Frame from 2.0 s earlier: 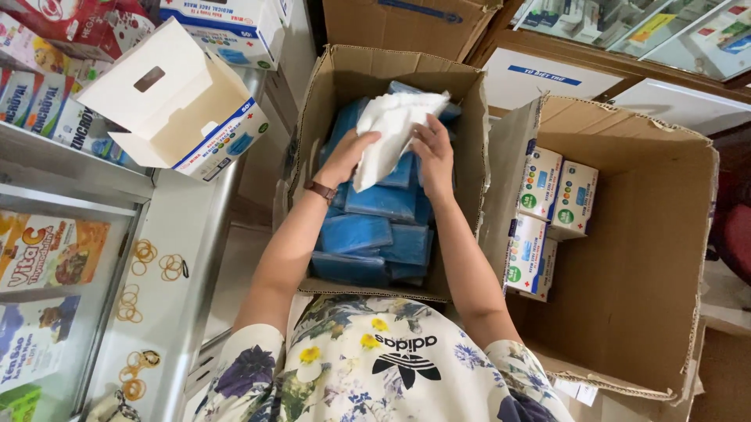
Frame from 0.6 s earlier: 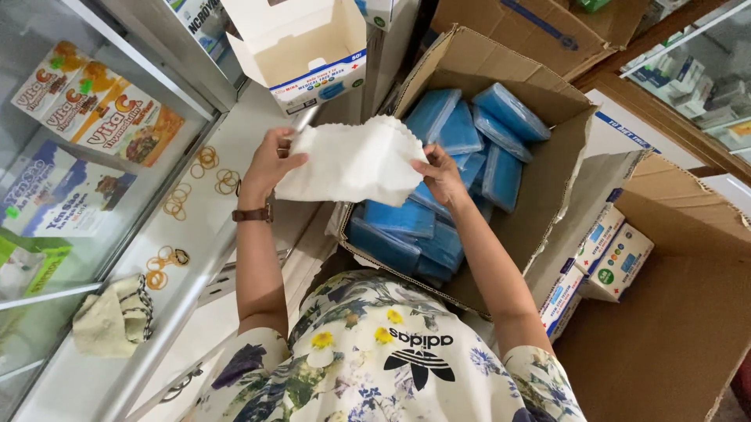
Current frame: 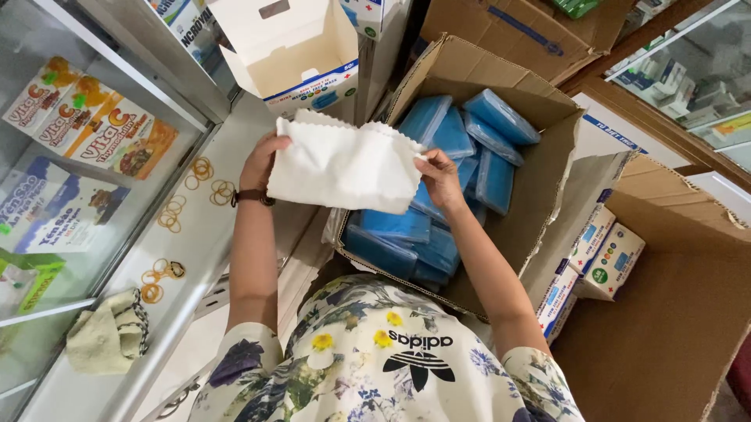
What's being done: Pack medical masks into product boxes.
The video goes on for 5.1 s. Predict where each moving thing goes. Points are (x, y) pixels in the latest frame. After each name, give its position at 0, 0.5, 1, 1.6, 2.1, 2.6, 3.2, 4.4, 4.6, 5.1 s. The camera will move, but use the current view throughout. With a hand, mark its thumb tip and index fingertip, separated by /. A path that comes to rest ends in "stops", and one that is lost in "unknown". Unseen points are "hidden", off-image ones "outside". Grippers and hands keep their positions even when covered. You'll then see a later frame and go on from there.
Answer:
white cloth with zigzag edges: (345, 164) (380, 145) (388, 140) (368, 159) (363, 162) (358, 161) (377, 155) (373, 157) (379, 158) (386, 157)
left hand: (285, 140)/(298, 126) (290, 119)/(294, 111) (302, 120)/(308, 121) (340, 162)/(342, 156) (328, 185)/(333, 176) (287, 184)/(312, 164) (337, 172)/(322, 133) (324, 165)/(346, 161) (338, 174)/(351, 161) (354, 169)/(361, 147)
right hand: (418, 159)/(424, 159) (481, 144)/(490, 148) (490, 126)/(485, 132) (389, 134)/(392, 139) (374, 183)/(364, 177) (417, 175)/(404, 169) (408, 178)/(411, 168) (405, 181)/(406, 171) stops

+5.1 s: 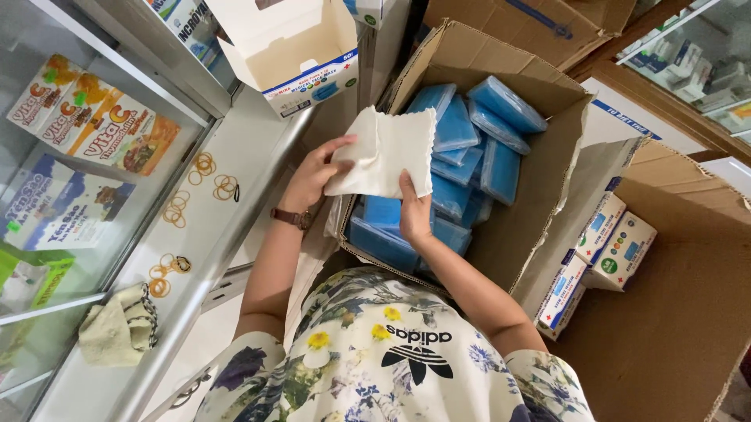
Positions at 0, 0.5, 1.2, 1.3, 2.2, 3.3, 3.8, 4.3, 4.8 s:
white cloth with zigzag edges: (384, 152) (377, 144) (383, 140) (383, 138) (438, 141) (517, 159) (535, 166) (523, 164) (512, 150)
wrapped pack of blue masks: (432, 101) (432, 101) (432, 101) (432, 101) (432, 101) (432, 101) (435, 106) (438, 98) (519, 121)
left hand: (351, 166)/(358, 144) (357, 165)/(360, 124) (376, 172)/(368, 119) (378, 171)/(367, 116) (436, 159)/(396, 102) (484, 150)/(487, 117) (426, 135)/(432, 125) (414, 115)/(415, 108) (458, 150)/(466, 101)
right hand: (405, 174)/(403, 164) (396, 178)/(410, 149) (393, 180)/(402, 150) (375, 188)/(377, 158) (460, 156)/(458, 145) (537, 145)/(517, 135) (557, 158)/(538, 144) (544, 155)/(520, 143) (510, 149)/(520, 136)

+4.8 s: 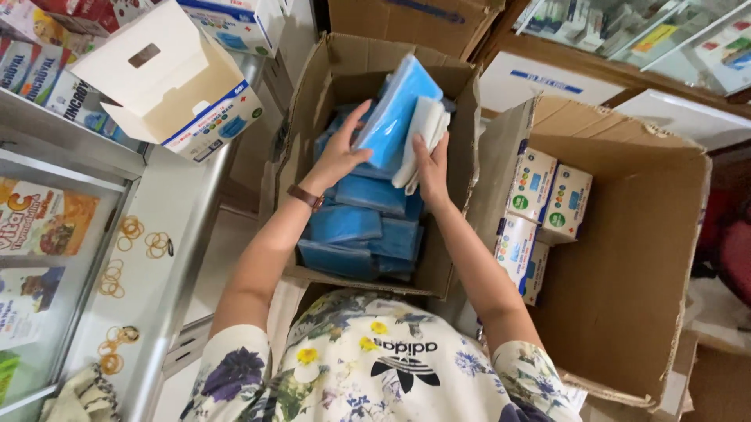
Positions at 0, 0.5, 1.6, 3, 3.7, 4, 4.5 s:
white cloth with zigzag edges: (422, 138) (370, 112) (392, 118) (357, 120) (343, 130) (389, 102) (367, 130)
wrapped pack of blue masks: (397, 114) (348, 97) (363, 135) (341, 82) (377, 107) (358, 135) (341, 113)
left hand: (371, 151)/(364, 104) (331, 87)/(369, 92) (347, 112)/(383, 117) (334, 103)/(360, 95) (349, 111)/(380, 108) (347, 106)/(385, 111) (329, 95)/(356, 88)
right hand: (418, 138)/(428, 123) (355, 138)/(377, 110) (368, 140)/(391, 108) (354, 147)/(379, 111) (324, 164)/(329, 129) (364, 129)/(389, 97) (357, 149)/(368, 126)

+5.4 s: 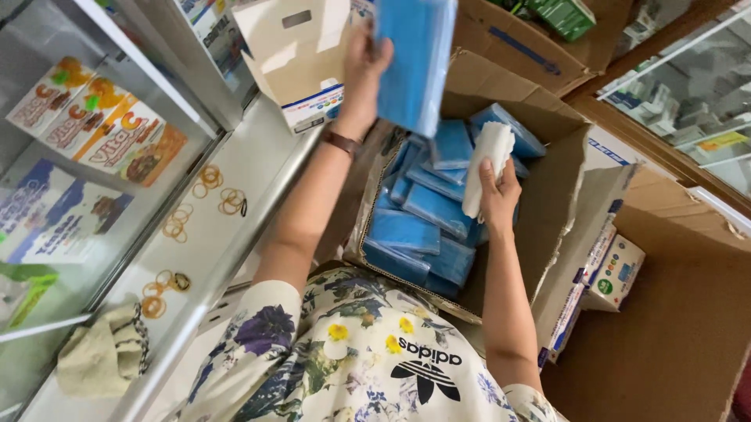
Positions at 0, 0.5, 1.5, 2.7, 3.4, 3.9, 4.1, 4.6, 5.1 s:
white cloth with zigzag edges: (487, 164) (475, 164) (475, 163) (552, 170) (531, 173) (539, 168) (528, 158) (436, 172) (525, 150)
wrapped pack of blue masks: (414, 61) (327, 33) (329, 77) (324, 90) stops
wrapped pack of blue masks: hidden hidden hidden (452, 134) (476, 135) (540, 144) (517, 134) (471, 132) (468, 181)
left hand: (389, 46)/(384, 21) (320, 23)/outside (321, 62)/(329, 58) (458, 166)/(478, 154) (458, 140)/(460, 136) (494, 171)/(514, 153) (485, 144)/(499, 140) (467, 121)/(495, 127) (476, 157)/(496, 157)
right hand: (483, 162)/(493, 147) (472, 161)/(480, 149) (469, 162)/(476, 151) (571, 165)/(569, 155) (556, 164)/(549, 154) (544, 168)/(527, 154) (526, 168)/(528, 149) (419, 202)/(419, 171) (488, 171)/(524, 144)

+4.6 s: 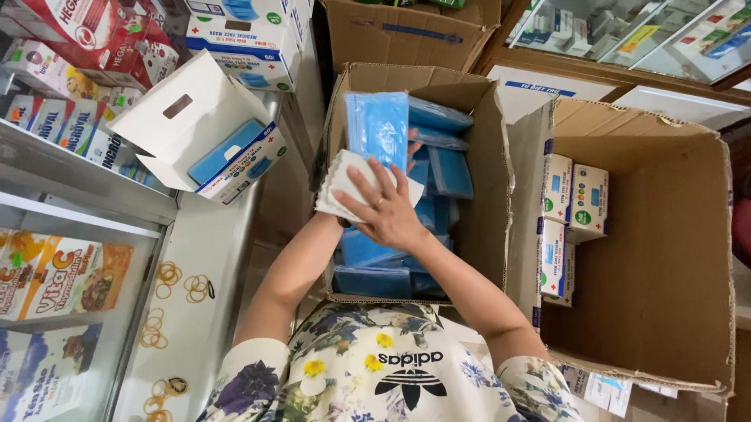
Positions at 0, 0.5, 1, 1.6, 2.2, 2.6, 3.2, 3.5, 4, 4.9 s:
white cloth with zigzag edges: (356, 185) (423, 136) (388, 166) (421, 166) (359, 185) (405, 147) (430, 193) (428, 184) (417, 170) (408, 176)
wrapped pack of blue masks: (378, 135) (398, 179) (371, 143) (378, 130) (370, 126) (414, 142) (418, 162) (399, 148) (316, 107) (208, 110)
left hand: (369, 128)/(399, 122) (394, 155)/(415, 147) (352, 135)/(387, 129) (346, 128)/(371, 118) (337, 125)/(387, 114) (394, 155)/(408, 141) (410, 164)/(411, 129) (401, 146)/(383, 111) (301, 114)/(280, 90) (190, 115)/(185, 90)
right hand: (354, 217)/(336, 191) (399, 166)/(420, 131) (363, 213)/(388, 155) (414, 172)/(412, 150) (361, 218)/(345, 184) (385, 180)/(400, 142) (435, 152)/(423, 143) (430, 154)/(413, 153) (430, 153)/(409, 151) (420, 156)/(405, 157)

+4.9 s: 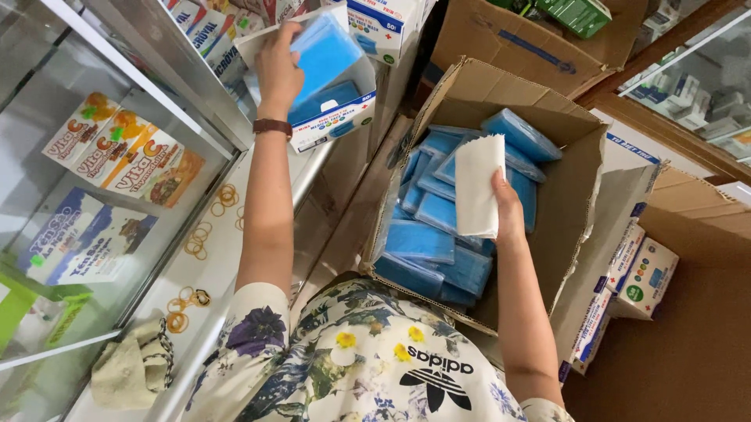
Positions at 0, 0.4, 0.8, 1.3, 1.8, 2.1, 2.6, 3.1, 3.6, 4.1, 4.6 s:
white cloth with zigzag edges: (479, 185) (477, 186) (474, 186) (477, 187) (498, 176) (548, 186) (566, 187) (556, 180) (543, 179) (538, 179) (536, 181)
wrapped pack of blue masks: (319, 56) (323, 72) (332, 88) (338, 91) (328, 103) stops
left hand: (295, 56)/(301, 30) (303, 65)/(314, 44) (315, 81)/(327, 73) (332, 79)/(318, 89) (344, 70)/(335, 74) (467, 158)/(463, 156) (459, 202)/(465, 198) (464, 201)/(467, 190) (336, 111)/(327, 90) (334, 98)/(322, 66) (342, 108)/(332, 60)
right hand: (500, 171)/(481, 166) (498, 171)/(480, 168) (494, 173)/(477, 170) (496, 173)/(480, 169) (521, 167)/(500, 159) (577, 180)/(556, 166) (600, 186)/(580, 169) (588, 176)/(568, 160) (576, 170)/(557, 152) (571, 170)/(552, 155) (567, 170)/(548, 154)

